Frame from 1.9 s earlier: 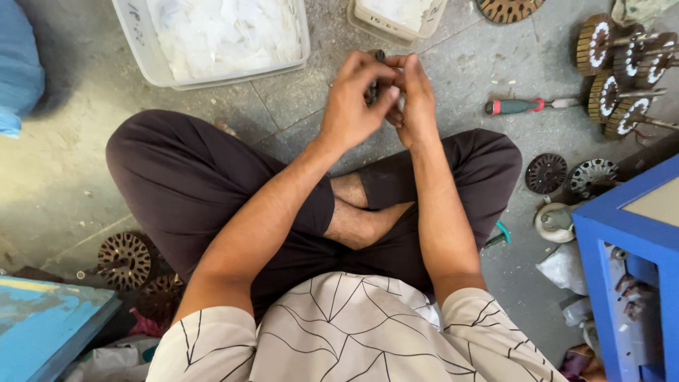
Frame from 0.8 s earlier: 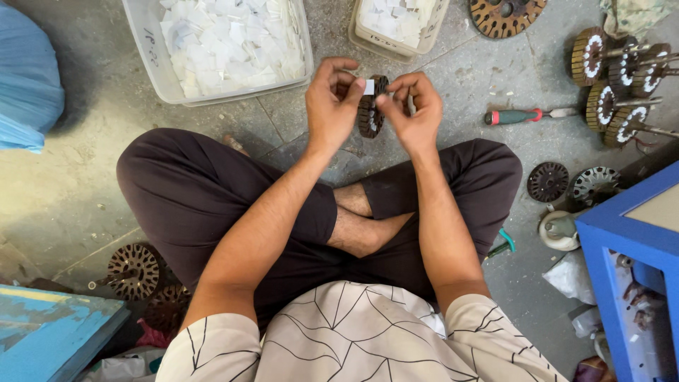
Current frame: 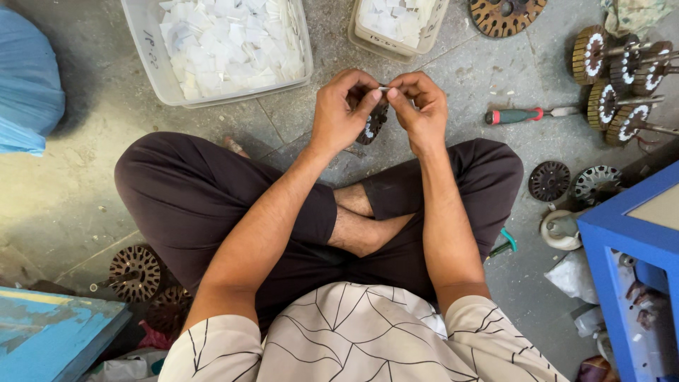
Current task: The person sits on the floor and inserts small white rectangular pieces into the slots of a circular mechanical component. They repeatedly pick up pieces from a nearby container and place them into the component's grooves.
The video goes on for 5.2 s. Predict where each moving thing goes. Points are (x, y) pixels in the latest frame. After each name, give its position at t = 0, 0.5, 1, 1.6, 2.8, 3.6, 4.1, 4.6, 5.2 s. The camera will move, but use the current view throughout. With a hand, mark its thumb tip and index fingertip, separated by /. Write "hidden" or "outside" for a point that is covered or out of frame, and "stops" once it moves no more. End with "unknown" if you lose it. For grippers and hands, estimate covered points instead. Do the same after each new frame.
round slotted motor stator: (372, 117) (371, 118) (375, 115) (364, 103) (364, 102) (364, 102) (368, 100) (369, 107) (372, 107)
small white insulation piece: (383, 89) (377, 100) (387, 86) (371, 95) (368, 97) (366, 99) hidden hidden hidden
left hand: (380, 92)/(374, 89) (373, 101)/(369, 100) (375, 102)/(363, 99) (352, 86)/(354, 89) (352, 86)/(352, 84) (344, 101)/(351, 86) (359, 98)/(366, 79) (368, 87)/(368, 84) (370, 87)/(367, 82)
right hand: (390, 91)/(393, 86) (380, 101)/(382, 92) (390, 92)/(392, 81) (374, 100)/(376, 89) (374, 102)/(376, 95) (371, 104)/(369, 96) (395, 75)/(379, 71) (378, 95)/(385, 75) (382, 93)/(384, 88)

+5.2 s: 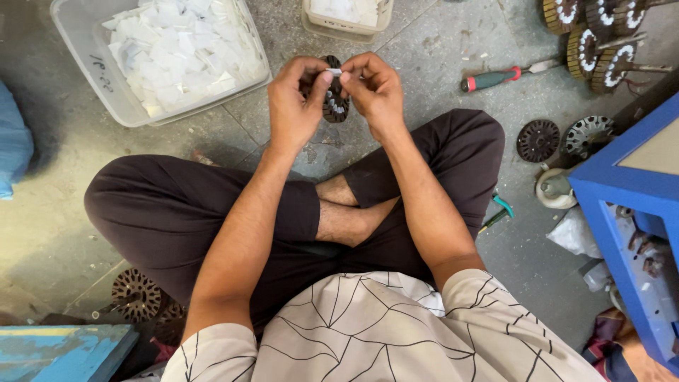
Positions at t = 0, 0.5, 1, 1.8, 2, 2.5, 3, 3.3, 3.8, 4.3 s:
round slotted motor stator: (335, 93) (333, 92) (333, 93) (335, 87) (340, 87) (343, 86) (351, 90) (337, 90) (335, 86) (330, 91)
small white insulation piece: (334, 72) (341, 77) (336, 78) (338, 82) (346, 84) (350, 83) hidden hidden hidden hidden
left hand: (329, 73)/(325, 69) (335, 82)/(331, 78) (327, 87)/(324, 78) (327, 86)/(327, 77) (333, 88)/(333, 78) (331, 88)/(335, 74) (343, 92)/(344, 81) (321, 91)/(323, 79) (357, 109)/(358, 97) (341, 86)/(336, 83)
right hand: (344, 77)/(345, 71) (346, 77)/(352, 77) (341, 81)/(340, 73) (346, 82)/(343, 75) (352, 88)/(352, 75) (354, 83)/(354, 77) (364, 86)/(363, 82) (362, 66)/(353, 72) (383, 47)/(335, 61) (365, 58)/(347, 69)

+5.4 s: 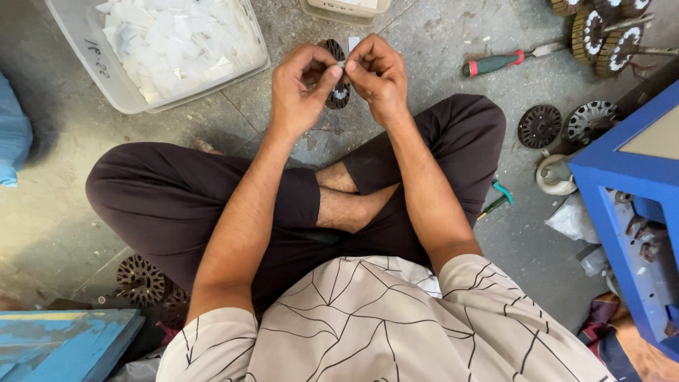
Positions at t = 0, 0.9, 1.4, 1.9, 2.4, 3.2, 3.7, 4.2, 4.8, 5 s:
round slotted motor stator: (335, 79) (330, 78) (330, 82) (333, 83) (336, 85) (329, 96) (329, 97) (329, 78) (332, 85) (329, 77)
small white insulation piece: (342, 65) (332, 66) (334, 74) (333, 79) hidden hidden hidden hidden hidden hidden
small white insulation piece: (353, 44) (353, 44) (353, 44) (353, 44) (353, 44) (349, 61) (352, 56) (338, 71) (350, 63) (338, 68)
left hand: (339, 66)/(332, 67) (318, 66)/(315, 52) (320, 74)/(318, 59) (322, 75)/(318, 61) (339, 78)/(319, 65) (343, 59)/(334, 57) (341, 59)/(334, 60) (330, 72)/(325, 74) (333, 65)/(322, 60) (327, 64)/(319, 66)
right hand: (349, 62)/(354, 65) (338, 66)/(338, 60) (337, 78)/(338, 63) (339, 77)/(339, 73) (365, 54)/(367, 34) (362, 61)/(359, 60) (357, 56)/(358, 52) (344, 68)/(349, 63) (356, 67)/(354, 56) (344, 70)/(343, 61)

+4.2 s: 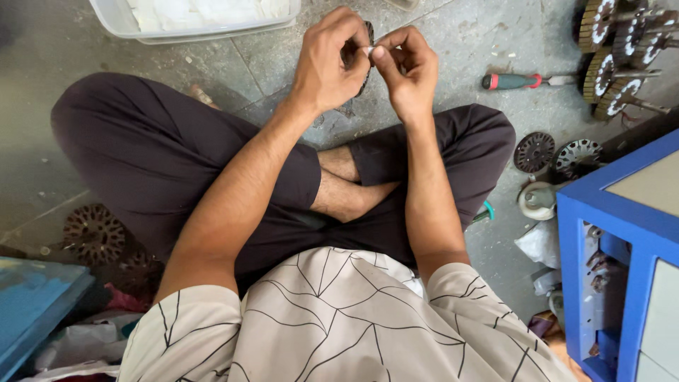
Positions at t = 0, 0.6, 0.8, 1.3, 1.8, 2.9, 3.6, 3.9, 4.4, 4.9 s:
round slotted motor stator: (361, 55) (357, 63) (356, 54) (356, 51) (357, 53) (365, 70) (353, 63) (358, 42) (361, 62) (366, 49)
small white insulation piece: hidden hidden hidden hidden hidden hidden hidden (387, 53) (368, 30) (374, 29)
left hand: (363, 49)/(359, 49) (363, 41)/(353, 33) (357, 39)/(347, 39) (347, 34)/(344, 36) (338, 39)/(345, 30) (383, 78)/(379, 70) (377, 66)/(380, 63) (374, 49)/(374, 44) (364, 30)/(364, 22) (370, 27)/(365, 24)
right hand: (376, 48)/(383, 44) (386, 50)/(388, 38) (372, 50)/(375, 40) (368, 49)/(367, 44) (367, 46)/(371, 43) (421, 22)/(372, 20) (409, 20)/(375, 44) (408, 22)/(400, 63) (375, 38)/(377, 34) (381, 29)/(386, 27)

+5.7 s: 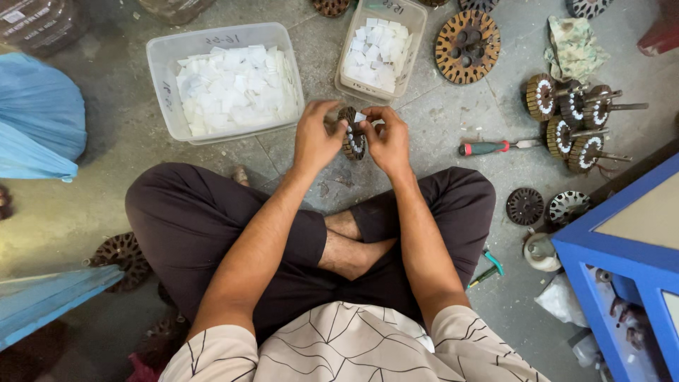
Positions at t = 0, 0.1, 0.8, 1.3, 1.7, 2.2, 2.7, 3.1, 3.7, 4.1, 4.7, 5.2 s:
small white insulation piece: (360, 118) (355, 123) (355, 131) (354, 131) (354, 132) (356, 138) hidden hidden hidden hidden hidden hidden
small white insulation piece: hidden hidden hidden hidden hidden hidden hidden hidden hidden (345, 129) (355, 123) (360, 134)
left hand: (345, 123)/(341, 105) (345, 122)/(340, 112) (347, 128)/(342, 122) (336, 134)/(340, 121) (336, 134)/(341, 123) (336, 136)/(341, 124) (349, 140)/(358, 123) (366, 152)/(367, 141) (364, 135)/(362, 123) (342, 120)/(341, 112) (350, 123)/(348, 120) (354, 134)/(349, 132)
right hand: (362, 121)/(365, 111) (359, 126)/(362, 118) (358, 138)/(362, 124) (360, 133)/(362, 129) (358, 135)/(361, 131) (356, 139)/(358, 135) (391, 104)/(364, 108) (399, 103)/(359, 104) (386, 109)/(361, 120) (351, 138)/(357, 130) (362, 124)/(365, 120) (363, 130)/(367, 130)

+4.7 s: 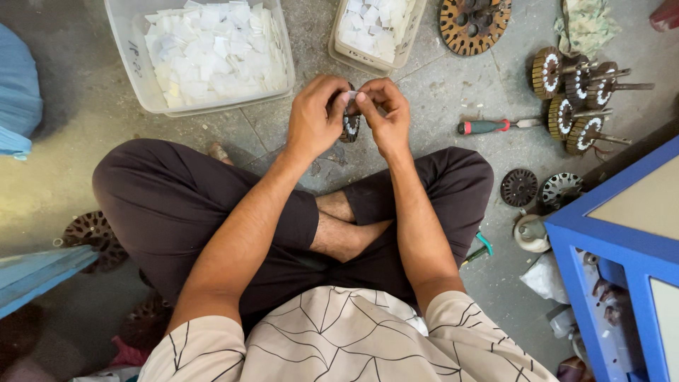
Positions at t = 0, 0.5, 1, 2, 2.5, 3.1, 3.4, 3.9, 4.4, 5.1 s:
small white insulation piece: (352, 94) (357, 106) (356, 93) (351, 108) (352, 111) hidden hidden hidden hidden hidden
left hand: (347, 94)/(345, 90) (351, 106)/(346, 104) (347, 101)/(337, 79) (332, 107)/(335, 96) (338, 112)/(335, 102) (334, 106)/(336, 95) (365, 125)/(363, 117) (353, 101)/(351, 98) (351, 99)/(350, 93) (355, 106)/(353, 103)
right hand: (359, 95)/(363, 91) (360, 103)/(365, 102) (360, 99)/(360, 88) (355, 113)/(358, 106) (351, 116)/(354, 110) (356, 106)/(354, 100) (396, 79)/(356, 79) (380, 86)/(366, 92) (363, 99)/(366, 94) (364, 102)/(368, 102)

